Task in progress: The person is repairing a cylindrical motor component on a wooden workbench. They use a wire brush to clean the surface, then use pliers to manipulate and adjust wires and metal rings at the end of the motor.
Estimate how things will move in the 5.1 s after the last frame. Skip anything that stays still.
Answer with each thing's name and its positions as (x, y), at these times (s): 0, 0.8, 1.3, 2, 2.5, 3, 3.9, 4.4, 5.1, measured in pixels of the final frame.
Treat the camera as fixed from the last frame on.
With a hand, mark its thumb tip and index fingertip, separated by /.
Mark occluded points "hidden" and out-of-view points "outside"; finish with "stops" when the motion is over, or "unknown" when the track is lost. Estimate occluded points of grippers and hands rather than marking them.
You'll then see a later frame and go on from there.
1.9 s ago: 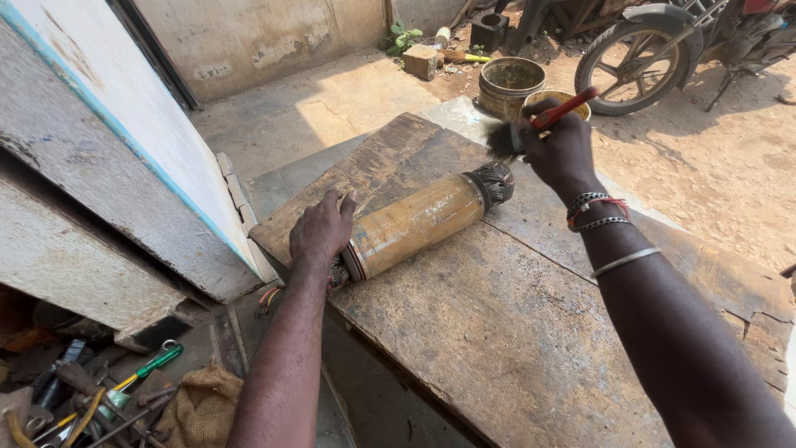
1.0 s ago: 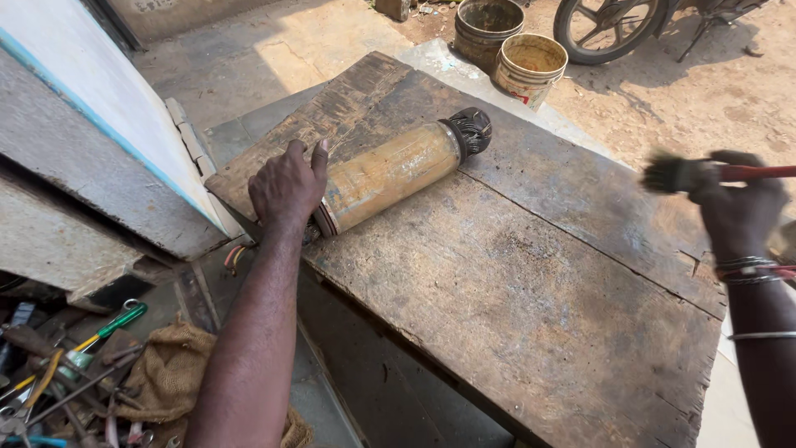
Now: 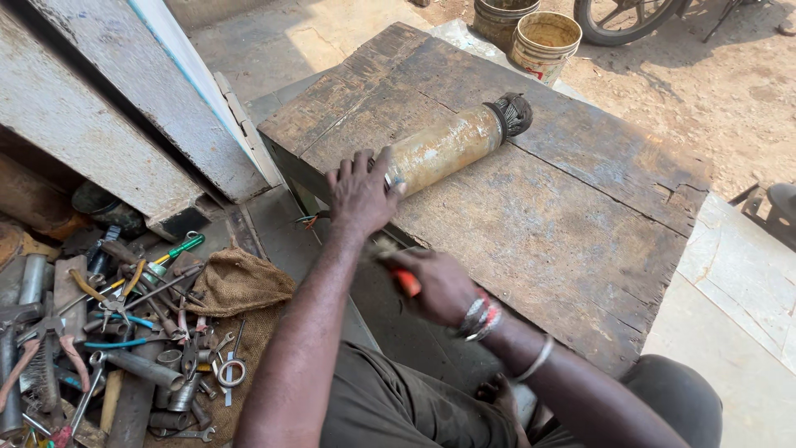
cylindrical motor stator: (435, 152) (467, 183) (483, 178) (468, 177) (468, 173) (447, 161) (476, 169) (472, 166) (466, 162)
red-handled brush: (393, 265) (470, 254) (443, 214) (583, 198) (580, 222) stops
left hand: (409, 182)/(389, 133) (411, 250)/(368, 193) (418, 256)/(383, 203) (416, 248)/(371, 184) (424, 249)/(380, 210) (475, 282)/(474, 276) (447, 299)/(442, 282) (363, 348)/(357, 339) (142, 328)/(139, 331)
right hand: (403, 279)/(390, 261) (456, 251)/(453, 240) (445, 207)/(440, 207) (585, 220)/(576, 186) (418, 173)/(460, 130) (397, 194)/(384, 175) (475, 218)/(466, 200) unknown

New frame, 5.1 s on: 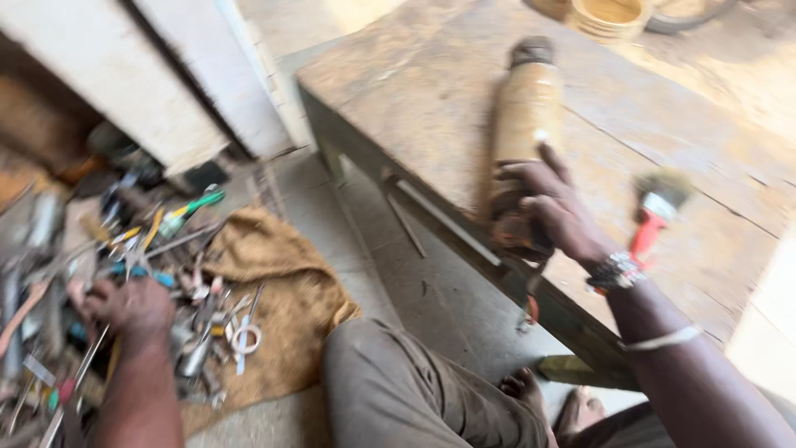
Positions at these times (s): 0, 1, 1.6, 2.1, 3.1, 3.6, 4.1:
cylindrical motor stator: (527, 131) (551, 136) (541, 137) (507, 137) (518, 140) stops
blue-handled cutting pliers: (134, 273) (609, 175) (607, 163) (629, 217) (583, 255) (593, 243) (596, 241)
left hand: (154, 282)/(151, 285) (569, 167)/(563, 192) (558, 252)/(557, 205) (525, 263)/(506, 200) (524, 268)/(521, 205) (531, 268)/(528, 206) (537, 269)/(535, 206)
right hand: (532, 207)/(509, 172) (585, 224)/(541, 163) (603, 174)/(584, 172) (629, 241)/(613, 213) (624, 275)/(586, 274) (654, 259)/(613, 263) (654, 254)/(613, 251)

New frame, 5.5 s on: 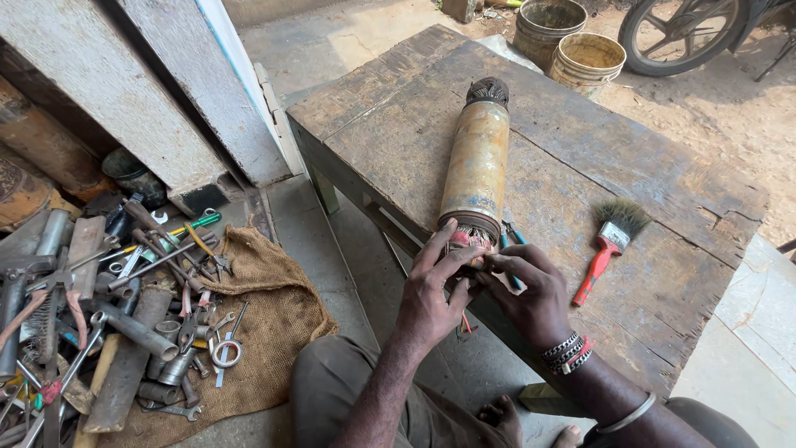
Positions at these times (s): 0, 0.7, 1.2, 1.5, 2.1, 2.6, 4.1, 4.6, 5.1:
cylindrical motor stator: (476, 168) (473, 168) (475, 169) (468, 169) (469, 171) (467, 168) (481, 248) (481, 248) hidden
small steel spanner: (178, 412) (178, 412) (178, 412) (178, 412) (178, 412) (178, 412) (178, 412) (165, 411) (220, 422)
left hand: (467, 285)/(479, 245) (469, 274)/(458, 264) (479, 272)/(468, 257) (484, 277)/(461, 261) (461, 272)/(452, 257) (459, 272)/(453, 266) (239, 349)/(210, 344) (213, 394)/(176, 400) (222, 383)/(218, 382)
right hand: (482, 277)/(489, 256) (481, 294)/(475, 273) (486, 259)/(484, 235) (478, 256)/(471, 234) (487, 261)/(483, 238) (477, 277)/(482, 238) unknown

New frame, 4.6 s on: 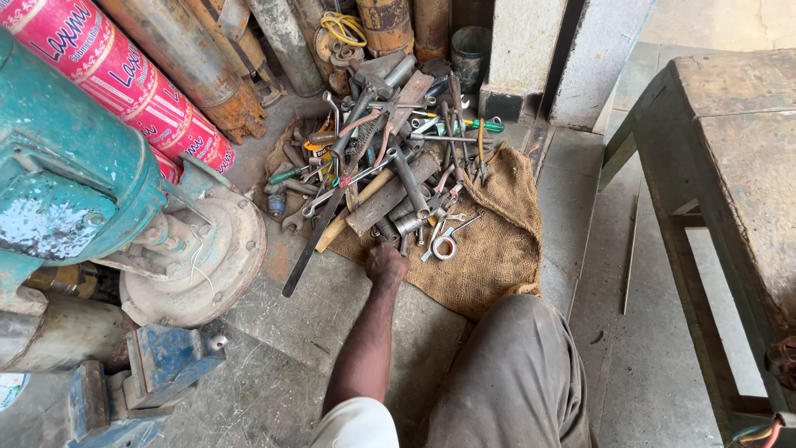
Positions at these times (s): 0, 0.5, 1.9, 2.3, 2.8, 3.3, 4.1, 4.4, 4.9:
cylindrical motor stator: (784, 363) hidden outside outside outside outside outside stops
small steel spanner: (381, 246) (409, 285) hidden hidden hidden hidden hidden hidden hidden
left hand: (406, 260)/(384, 243) (421, 259)/(417, 256) outside (781, 289)/outside (749, 416)/(749, 372) (756, 385)/(772, 380) (757, 356)/(752, 346) (764, 366)/(754, 353) (638, 401)/(636, 390)

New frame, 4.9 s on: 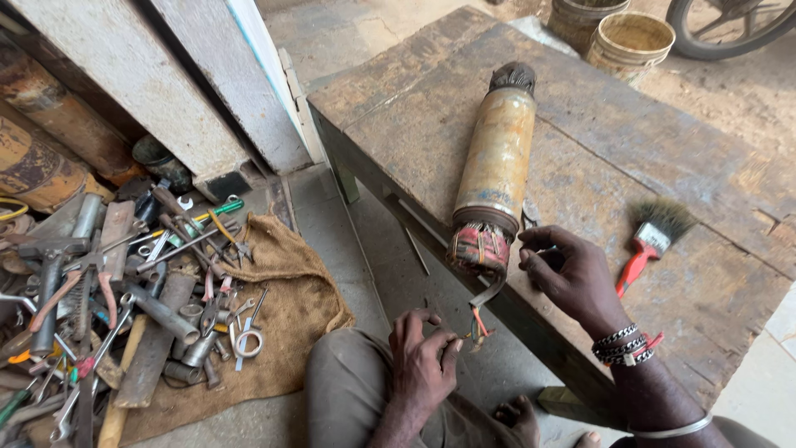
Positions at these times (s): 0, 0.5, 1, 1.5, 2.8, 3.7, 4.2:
left hand: (458, 337)/(453, 330) (494, 266)/(478, 233) (488, 263)/(473, 230) (490, 262)/(476, 231) (480, 241)/(459, 224) (466, 261)/(463, 255) (500, 293)/(502, 279)
right hand: (524, 256)/(522, 242) (502, 263)/(503, 236) (507, 259)/(503, 234) (510, 248)/(507, 225) (508, 231)/(506, 215) (508, 252)/(507, 233) (501, 289)/(519, 279)

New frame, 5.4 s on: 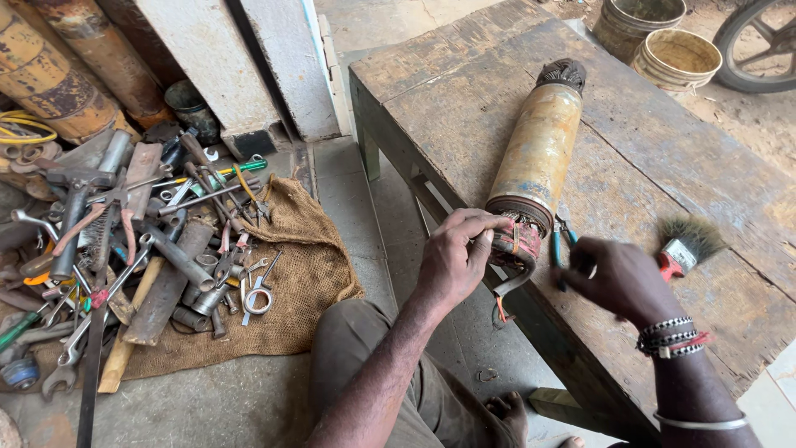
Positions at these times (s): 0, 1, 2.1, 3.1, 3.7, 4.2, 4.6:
blue-handled cutting pliers: (562, 233) (674, 206) (553, 209) (547, 215) (573, 255) (621, 306) hidden
left hand: (491, 230)/(504, 219) (524, 256)/(503, 227) (539, 250)/(515, 232) (533, 251)/(494, 226) (501, 259)/(491, 255) stops
right hand: (552, 272)/(576, 265) (667, 216)/(658, 193) (611, 222)/(552, 181) (589, 211)/(550, 206) (568, 276)/(592, 243) (534, 258)/(542, 233) (529, 233)/(533, 221)

